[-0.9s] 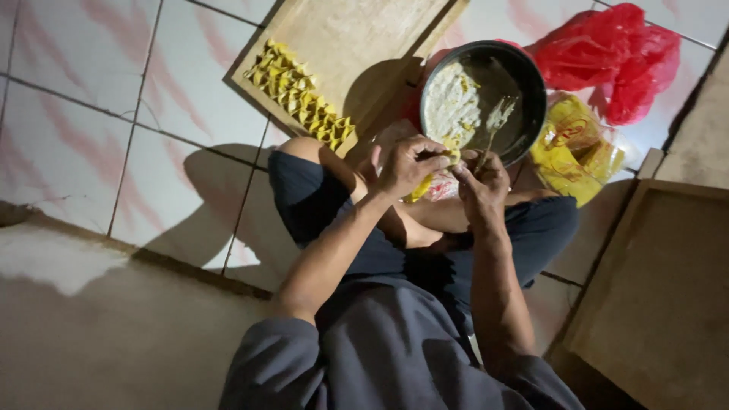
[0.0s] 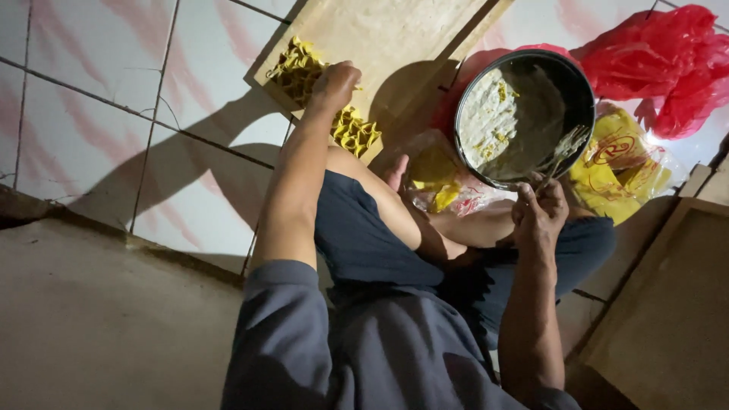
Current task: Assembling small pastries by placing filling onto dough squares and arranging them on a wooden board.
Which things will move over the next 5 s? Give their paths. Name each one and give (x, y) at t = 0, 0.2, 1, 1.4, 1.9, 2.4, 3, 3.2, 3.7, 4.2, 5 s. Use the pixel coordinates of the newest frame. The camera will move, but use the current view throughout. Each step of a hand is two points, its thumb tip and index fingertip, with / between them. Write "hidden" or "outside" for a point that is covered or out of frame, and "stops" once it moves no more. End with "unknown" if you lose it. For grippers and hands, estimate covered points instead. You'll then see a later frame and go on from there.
metal fork: (560, 157) (558, 154) (570, 169) (574, 169) hidden hidden (510, 163) (507, 155) (501, 176) (560, 170) (577, 180)
yellow dough square: hidden hidden hidden hidden (434, 168) (431, 158) (438, 141) (470, 141) (475, 140) (499, 184) (510, 192)
left hand: (342, 89)/(351, 86) (333, 93)/(342, 93) (410, 158)/(417, 159) (432, 174)/(426, 169) (422, 163)/(421, 160) (429, 147)/(424, 152) (430, 122)/(429, 124) (455, 123)/(459, 124) (452, 120)/(458, 118) (502, 163)/(500, 170) (513, 194)/(508, 192)
right hand: (526, 186)/(534, 187) (522, 183)/(528, 187) (536, 194)/(540, 189) (556, 197)/(552, 187) (497, 176)/(506, 167) (492, 168)/(490, 166) (519, 180)/(512, 163) (520, 197)/(519, 178) (513, 201)/(519, 184) (507, 188)/(516, 191) (512, 193)/(526, 186)

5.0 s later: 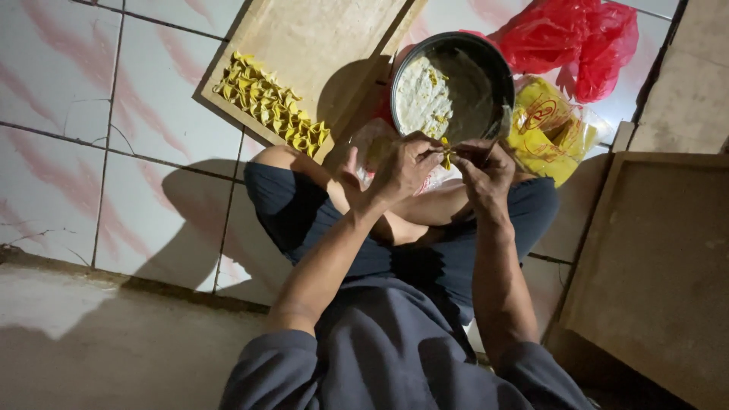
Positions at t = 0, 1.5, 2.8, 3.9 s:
metal fork: (500, 130) (481, 121) (469, 113) (488, 124)
yellow dough square: (445, 153) (439, 160) (317, 98) hidden
left hand: (447, 153)/(444, 154) (434, 161)/(437, 156) (309, 95)/(317, 97) (389, 151)/(389, 156)
right hand: (448, 154)/(459, 144) (443, 158)/(470, 123) (452, 142)/(463, 124) (474, 150)/(484, 133)

